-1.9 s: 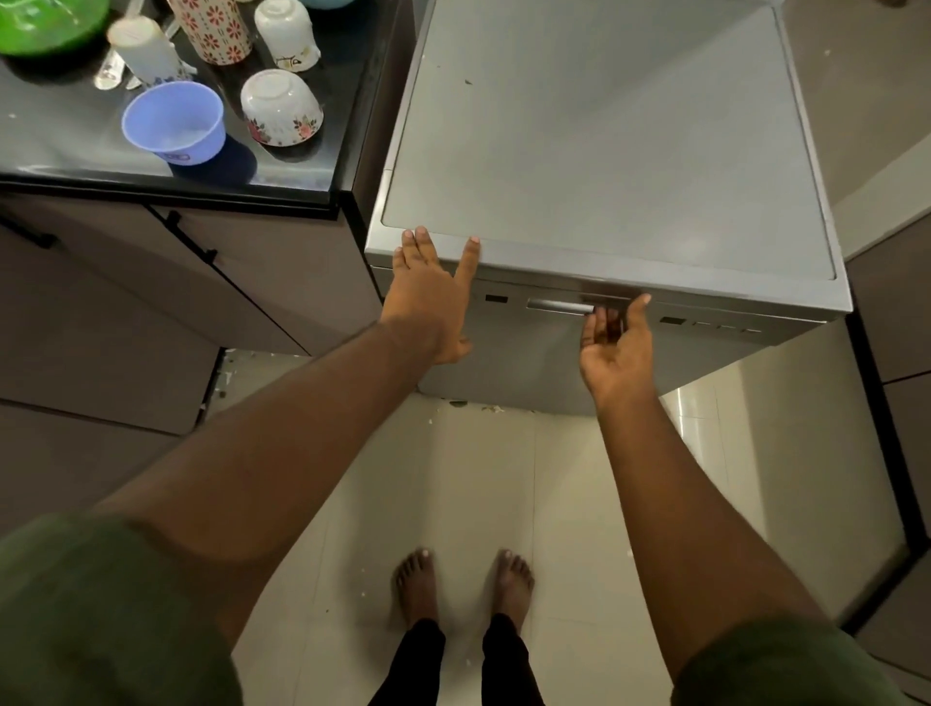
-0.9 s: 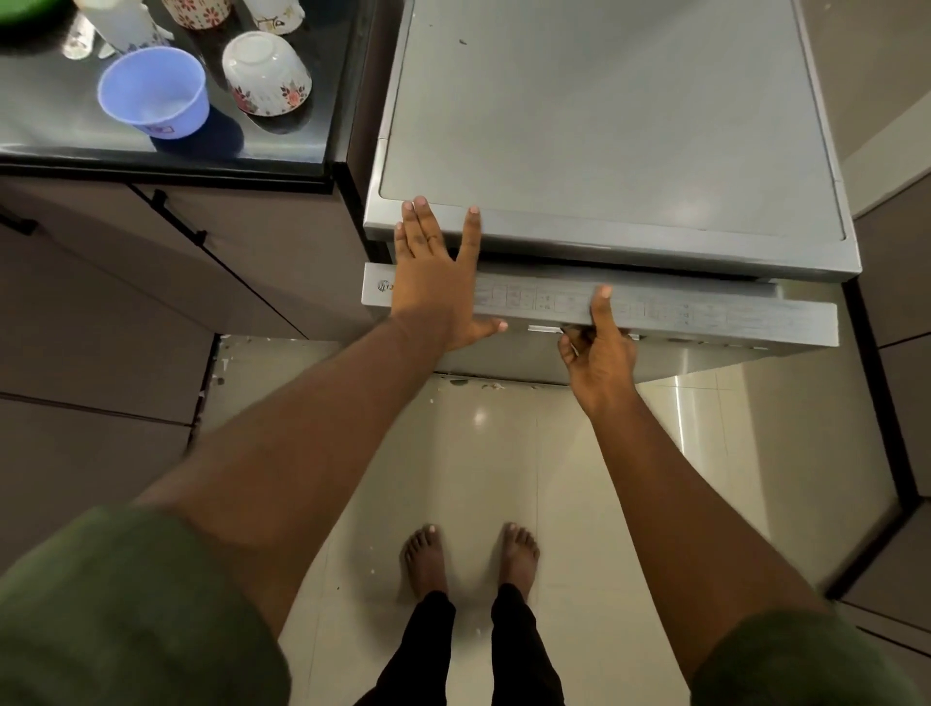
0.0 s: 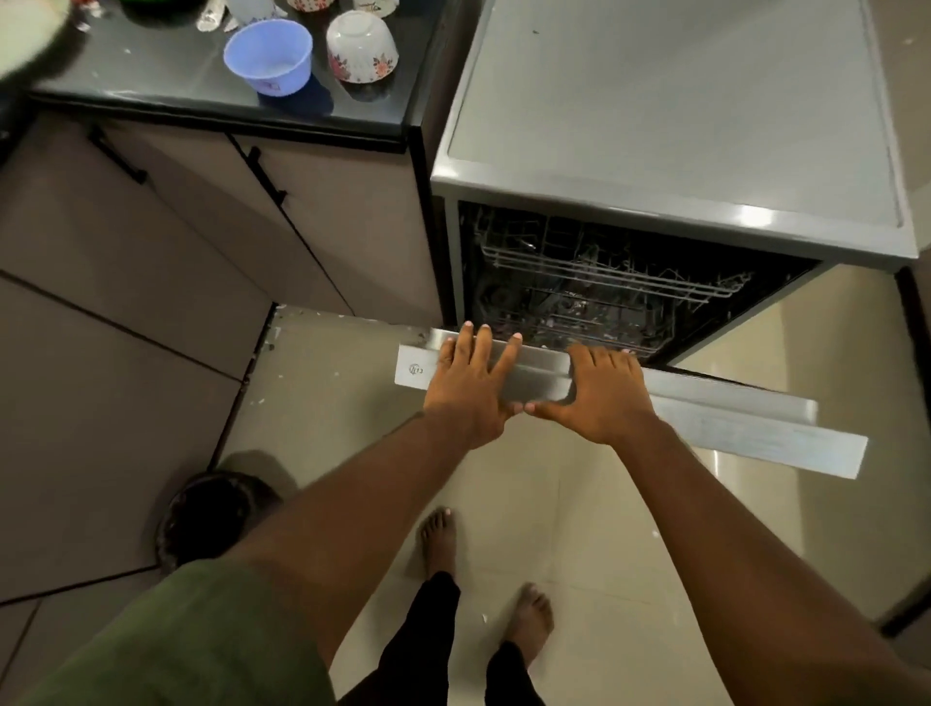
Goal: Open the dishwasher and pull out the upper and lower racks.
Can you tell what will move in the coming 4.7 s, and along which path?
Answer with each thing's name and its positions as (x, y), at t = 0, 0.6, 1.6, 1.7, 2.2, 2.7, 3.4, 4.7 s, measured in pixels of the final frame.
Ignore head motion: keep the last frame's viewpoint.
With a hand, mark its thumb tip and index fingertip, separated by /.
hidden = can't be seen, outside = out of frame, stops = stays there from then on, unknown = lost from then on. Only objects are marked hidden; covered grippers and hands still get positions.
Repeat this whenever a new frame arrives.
silver dishwasher door: (611, 390) (550, 467) (544, 457) (546, 457) (539, 464) stops
lower wire dishwasher rack: (567, 320) (567, 320) (567, 320) (567, 320) (567, 320) (567, 320) (569, 308) (562, 376)
left hand: (525, 400)/(514, 332) (464, 598)/(468, 549) (459, 589)/(462, 555) (460, 587)/(463, 553) (468, 550)/(473, 518) (509, 383)/(517, 343) (543, 367)/(546, 322) (528, 474)/(536, 428)
right hand: (525, 401)/(570, 350) (514, 602)/(524, 563) (500, 593)/(503, 578) (498, 592)/(501, 572) (509, 552)/(517, 532) (564, 368)/(582, 332) (567, 362)/(578, 316) (552, 478)/(566, 432)

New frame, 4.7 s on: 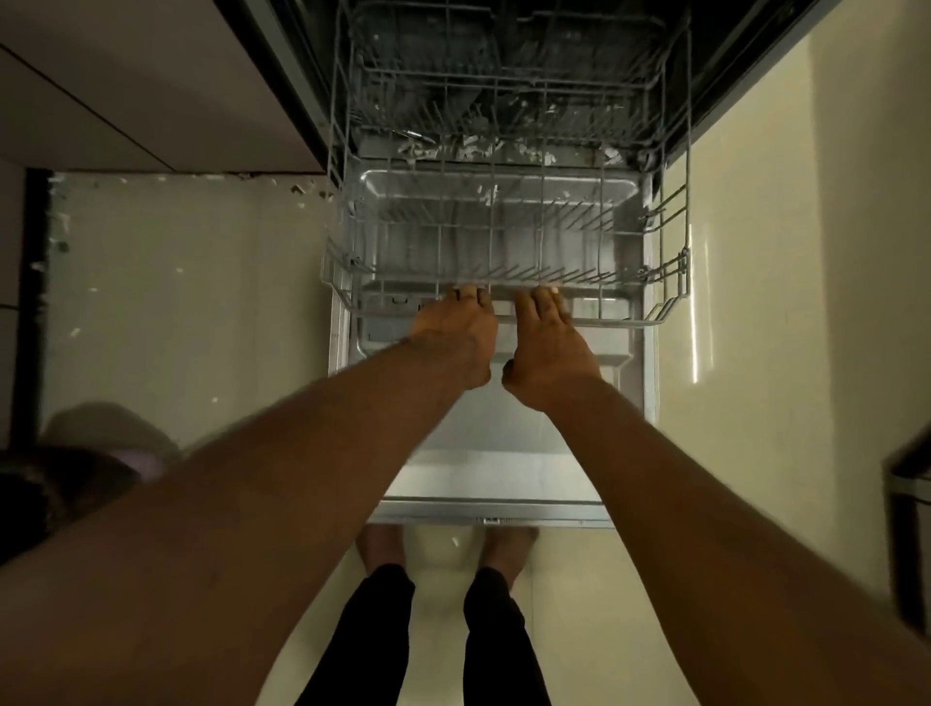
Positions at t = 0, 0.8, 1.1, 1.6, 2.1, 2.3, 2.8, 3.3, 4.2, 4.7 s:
lower wire dishwasher rack: (506, 175) (510, 201) (483, 218) stops
upper wire dishwasher rack: outside outside outside outside outside outside outside (555, 19) (550, 163) (537, 167)
left hand: (471, 365)/(475, 285) (469, 427)/(475, 332) (464, 357)/(467, 270) outside (415, 46)/outside (410, 102)/outside (403, 278)/(373, 83) (388, 438)/(366, 265) (358, 696)/(352, 501) (403, 690)/(368, 472)
right hand: (513, 364)/(526, 282) (515, 425)/(525, 336) (518, 373)/(536, 284) outside (545, 39)/outside (552, 98)/outside (555, 271)/(598, 86) (566, 427)/(603, 264) (599, 686)/(601, 498) (562, 675)/(560, 484)

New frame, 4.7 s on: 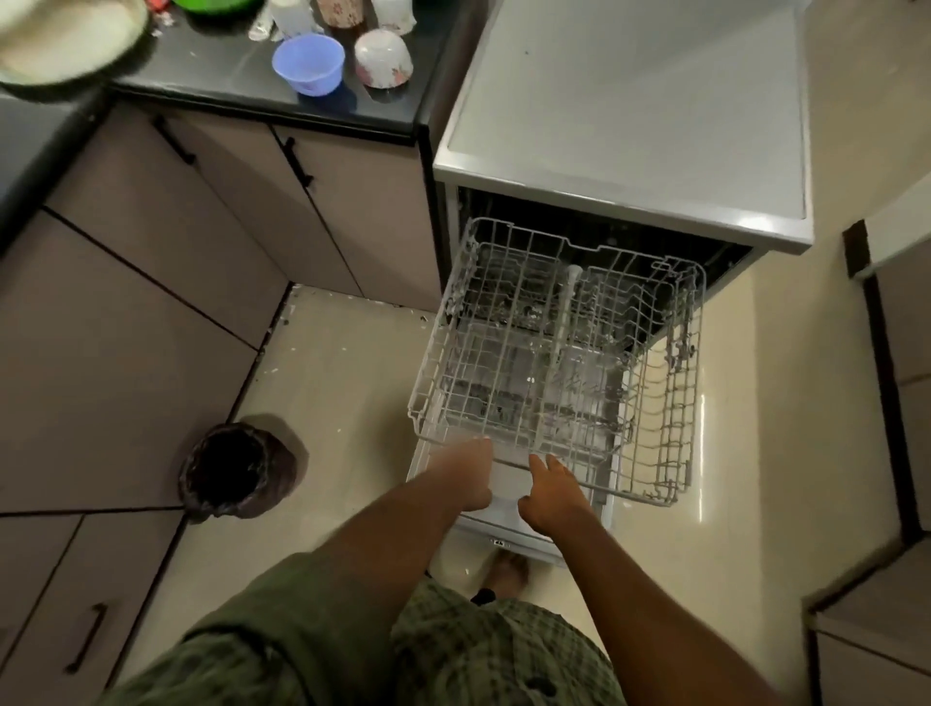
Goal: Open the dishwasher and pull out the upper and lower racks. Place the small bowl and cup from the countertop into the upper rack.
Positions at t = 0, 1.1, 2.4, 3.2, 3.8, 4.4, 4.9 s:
small lavender plastic bowl: (308, 64) (308, 64) (308, 64) (331, 25) (375, 30) (439, 128) (520, 243)
left hand: (482, 489)/(482, 431) (263, 370)/(257, 315) (329, 97)/(303, 5) (323, 42)/outside (350, 41)/outside (402, 127)/(456, 101) (477, 243)/(547, 212)
right hand: (526, 498)/(537, 451) (278, 378)/(291, 317) (329, 94)/(357, 43) (330, 9)/(371, 20) (355, 6)/(405, 27) (403, 106)/(462, 116) (512, 215)/(549, 237)

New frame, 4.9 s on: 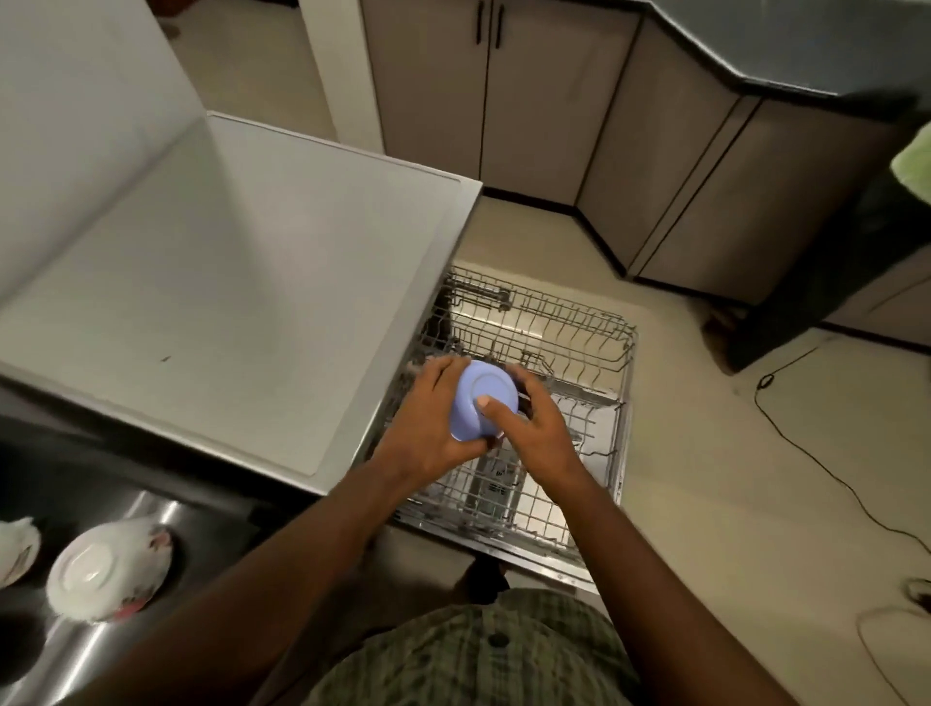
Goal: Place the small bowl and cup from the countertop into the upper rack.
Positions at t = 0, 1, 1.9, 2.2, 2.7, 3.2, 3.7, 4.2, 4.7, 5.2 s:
small lavender plastic bowl: (483, 399) (560, 359) (571, 356) stops
white bowl with red flowers: (109, 571) (109, 571) (109, 571) (109, 571) (109, 571) (109, 571) (127, 551) (114, 562) (175, 497) (311, 402)
left hand: (496, 442)/(468, 364) (568, 370)/(552, 335) (571, 378)/(560, 337) (554, 399)/(538, 355) (467, 413)/(449, 341) (277, 456)/(231, 392) (146, 575)/(53, 530) (131, 601)/(34, 548) (192, 538)/(114, 475) (328, 440)/(280, 371)
right hand: (483, 397)/(501, 365) (573, 369)/(588, 345) (582, 364)/(595, 348) (560, 376)/(575, 360) (459, 380)/(456, 338) (272, 436)/(238, 388) (122, 577)/(76, 514) (117, 600)/(64, 528) (177, 540)/(143, 464) (318, 437)/(308, 360)

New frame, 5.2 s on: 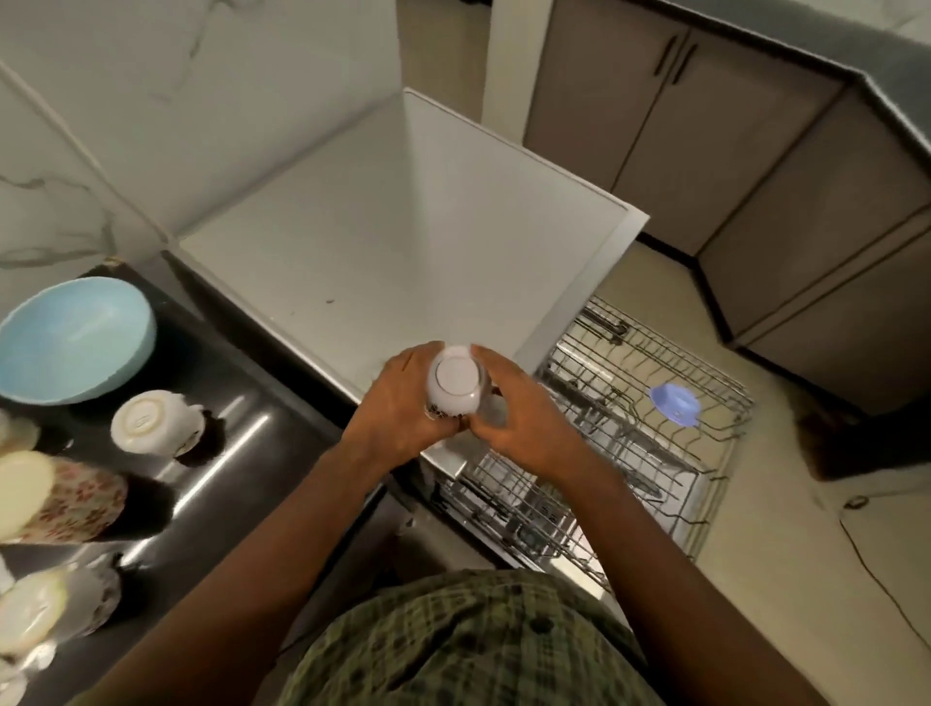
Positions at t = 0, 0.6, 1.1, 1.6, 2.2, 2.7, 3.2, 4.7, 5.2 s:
white bowl with red flowers: (455, 383) (599, 376) (633, 386) (627, 382) stops
small white patterned teacup: (58, 607) (58, 607) (58, 607) (58, 607) (58, 607) (58, 607) (58, 607) (69, 595) (162, 538)
left hand: (472, 425)/(442, 347) (615, 408)/(612, 344) (640, 403)/(642, 354) (628, 387)/(626, 363) (634, 394)/(631, 363) (627, 394)/(619, 349) (518, 406)/(522, 348) (95, 617)/outside (178, 563)/(110, 523)
right hand: (466, 419)/(474, 344) (611, 407)/(634, 351) (641, 400)/(663, 368) (635, 391)/(647, 370) (642, 397)/(652, 373) (631, 389)/(642, 351) (513, 395)/(511, 330) (110, 595)/(66, 541) (189, 542)/(145, 495)

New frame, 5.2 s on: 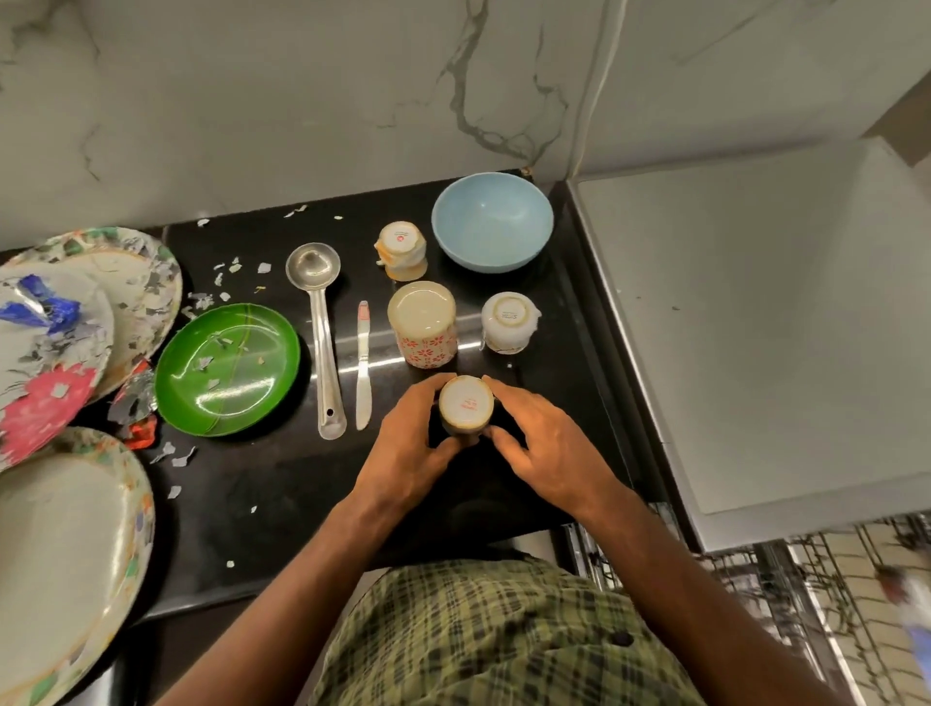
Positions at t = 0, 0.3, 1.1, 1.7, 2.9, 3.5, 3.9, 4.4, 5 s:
small white patterned teacup: (465, 408) (567, 417) (875, 559) outside outside outside stops
left hand: (477, 438)/(456, 375) (565, 448)/(555, 383) (856, 594)/(876, 530) outside outside outside outside (872, 610)/(930, 546) (670, 485)/(669, 405)
right hand: (492, 430)/(487, 374) (579, 445)/(587, 389) (853, 593)/(894, 549) outside outside outside outside (895, 593)/outside (681, 473)/(699, 415)

